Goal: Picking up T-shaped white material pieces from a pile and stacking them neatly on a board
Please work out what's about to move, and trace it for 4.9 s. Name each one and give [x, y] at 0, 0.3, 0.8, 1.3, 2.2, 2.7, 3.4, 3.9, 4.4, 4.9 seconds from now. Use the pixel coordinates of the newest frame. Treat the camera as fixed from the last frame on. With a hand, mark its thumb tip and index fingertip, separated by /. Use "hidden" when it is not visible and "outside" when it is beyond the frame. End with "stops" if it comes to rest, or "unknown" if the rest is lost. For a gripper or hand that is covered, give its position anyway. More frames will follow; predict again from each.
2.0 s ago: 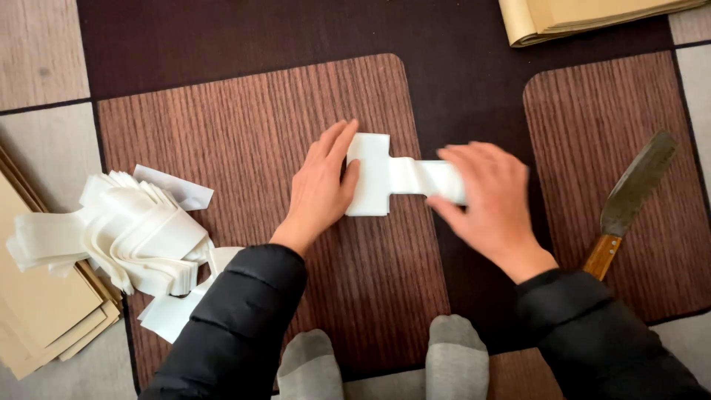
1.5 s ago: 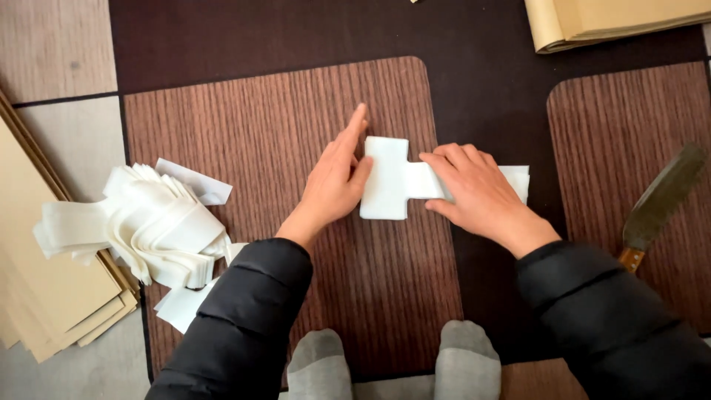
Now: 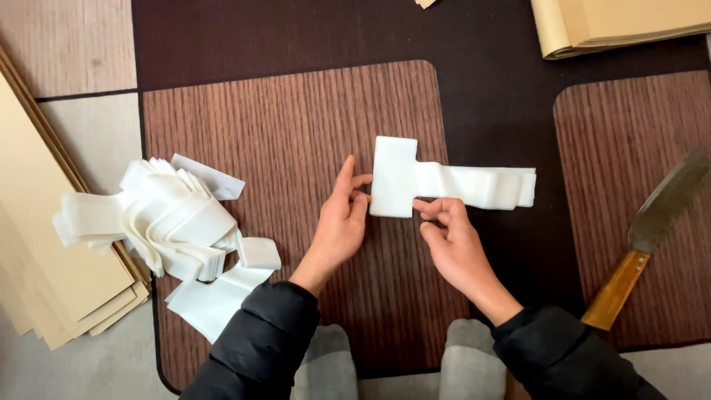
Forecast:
white T-shaped sheet: [227, 291] [227, 291] [227, 291] [218, 291] [271, 259] [328, 248] [441, 182] stops
left hand: [360, 200]/[347, 159] [344, 206]/[337, 174] [181, 269]/[161, 264] [177, 298]/[177, 290] [204, 227]/[207, 209] [260, 203]/[265, 189] [377, 159]/[363, 167] [388, 182]/[385, 153] [383, 188]/[379, 173] [379, 183]/[376, 166]
right hand: [425, 227]/[427, 212] [431, 219]/[431, 214] [400, 224]/[391, 224] [376, 230]/[367, 232] [354, 268]/[347, 269] [395, 270]/[375, 233] [520, 187]/[520, 193] [512, 191]/[521, 192] [515, 190]/[521, 190] [514, 191]/[535, 184]

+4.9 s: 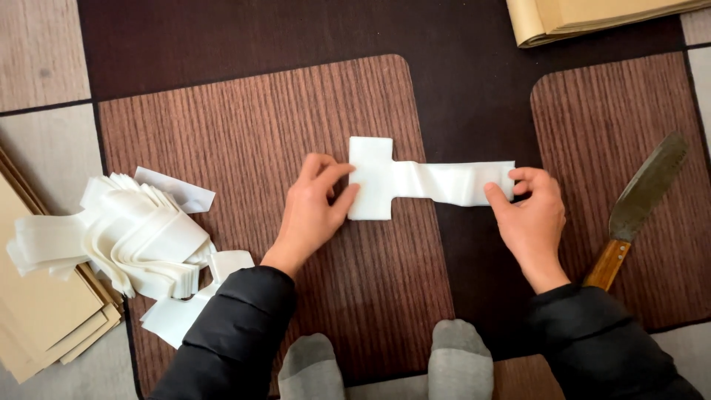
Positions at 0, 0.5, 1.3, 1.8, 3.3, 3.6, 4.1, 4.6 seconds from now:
white T-shaped sheet: [194, 308] [194, 308] [212, 299] [181, 310] [404, 198] [426, 180] stops
left hand: [355, 189]/[350, 171] [338, 213]/[337, 200] [184, 307]/[160, 311] [106, 338]/[99, 330] [327, 197]/[325, 207] [356, 178]/[350, 190] [363, 183]/[346, 180] [365, 181]/[347, 177]
right hand: [493, 188]/[515, 179] [463, 180]/[469, 167] [371, 236]/[367, 229] [362, 240]/[358, 232] [484, 191]/[483, 183] [501, 170]/[518, 151] [489, 176]/[509, 160] [494, 182]/[515, 164]

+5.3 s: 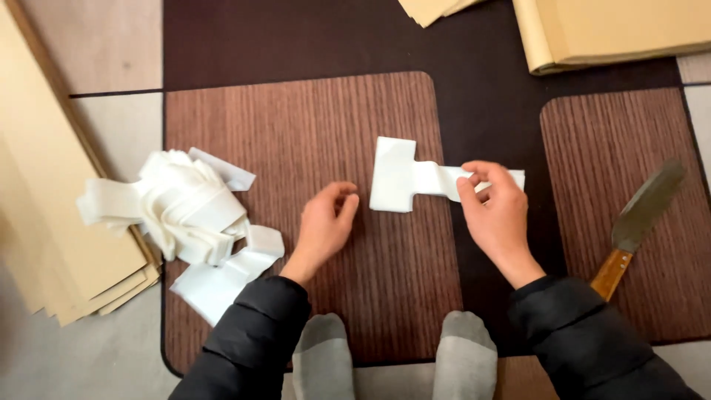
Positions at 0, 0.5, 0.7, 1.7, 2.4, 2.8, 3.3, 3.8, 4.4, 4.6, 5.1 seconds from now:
white T-shaped sheet: [228, 280] [228, 280] [228, 280] [228, 280] [228, 280] [228, 280] [229, 275] [283, 254] [271, 232] [262, 234] [222, 265]
left hand: [354, 197]/[354, 189] [270, 235]/[277, 225] [297, 223]/[308, 211] [364, 175]/[357, 146] [352, 191]/[352, 171] [195, 256]/[172, 252] [173, 295]/[165, 281] [270, 258]/[286, 239] [212, 203]/[216, 191] [187, 201]/[189, 189] [192, 246]/[190, 238]
right hand: [465, 182]/[468, 168] [412, 205]/[410, 201] [423, 211]/[421, 205] [448, 156]/[438, 150] [443, 164]/[430, 151] [369, 225]/[356, 218] [364, 235]/[350, 229] [308, 287]/[295, 226] [340, 272]/[343, 277] [337, 272]/[340, 279] [325, 268]/[322, 254]

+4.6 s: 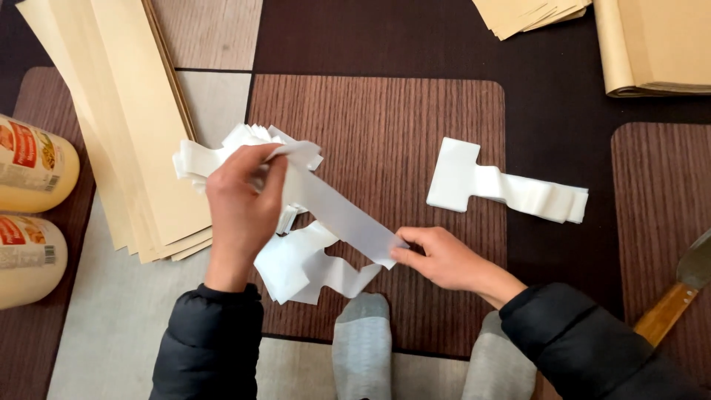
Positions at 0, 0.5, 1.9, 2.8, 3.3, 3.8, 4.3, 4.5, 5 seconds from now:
white T-shaped sheet: [328, 206] [282, 231] [295, 234] [276, 244] stops
white T-shaped sheet: [328, 271] [328, 271] [387, 254] [472, 174] [474, 149] [503, 165] [501, 175] [502, 176] [497, 181]
left hand: [279, 159]/[285, 148] [264, 206]/[263, 199] [255, 235]/[240, 230] [382, 201]/[384, 194] [382, 179]/[386, 160] [427, 176]/[419, 180] [437, 185]/[425, 187] [437, 182]/[428, 159] [436, 193]/[439, 173]
right hand: [392, 251]/[392, 260] [385, 244]/[381, 232] [413, 226]/[409, 223] [557, 149]/[555, 146] [572, 153]/[560, 170] [590, 182]/[596, 185] [573, 199]/[579, 203] [572, 204]/[576, 205] [565, 204]/[574, 205]

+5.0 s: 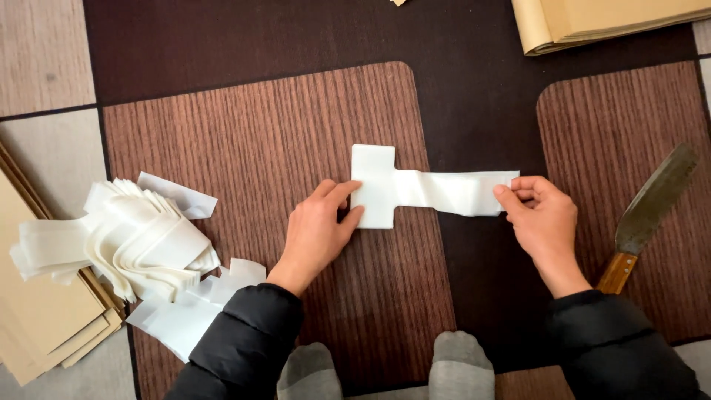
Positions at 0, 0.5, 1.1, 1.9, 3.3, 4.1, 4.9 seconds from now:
white T-shaped sheet: [200, 302] [200, 302] [200, 302] [215, 290] [423, 196] stops
left hand: [359, 213]/[358, 188] [355, 213]/[359, 191] [330, 238]/[330, 218] [194, 311]/[142, 310] [367, 185]/[361, 174] [367, 188]/[353, 151] [375, 206]/[377, 187]
right hand: [500, 190]/[510, 188] [507, 188]/[519, 187] [420, 213]/[417, 209] [316, 274]/[312, 265] [492, 205]/[492, 200] [484, 204]/[495, 188] [472, 195]/[494, 173]

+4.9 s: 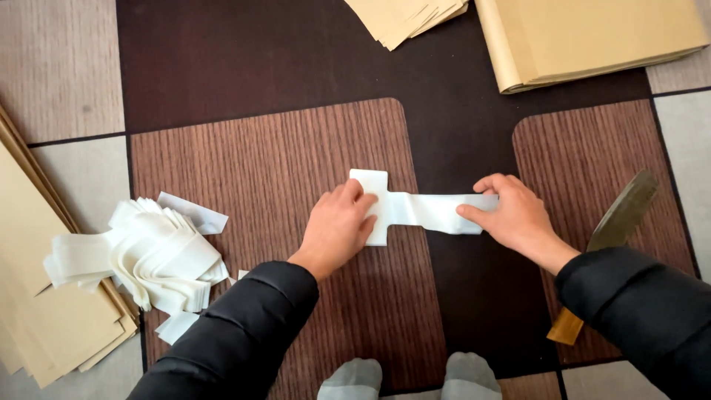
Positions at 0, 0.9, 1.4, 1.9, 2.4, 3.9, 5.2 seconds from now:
white T-shaped sheet: hidden hidden hidden hidden hidden [250, 279] [384, 225]
left hand: [370, 221]/[371, 203] [366, 223]/[368, 204] [345, 214]/[345, 203] [343, 208]/[347, 180] [203, 200]/[196, 184] [238, 253]/[238, 234] [327, 216]/[326, 221]
right hand: [458, 211]/[477, 192] [440, 236]/[437, 188] [441, 229]/[436, 190] [439, 235]/[439, 197] [407, 216]/[417, 170] [277, 291]/[277, 286] [409, 221]/[406, 228]

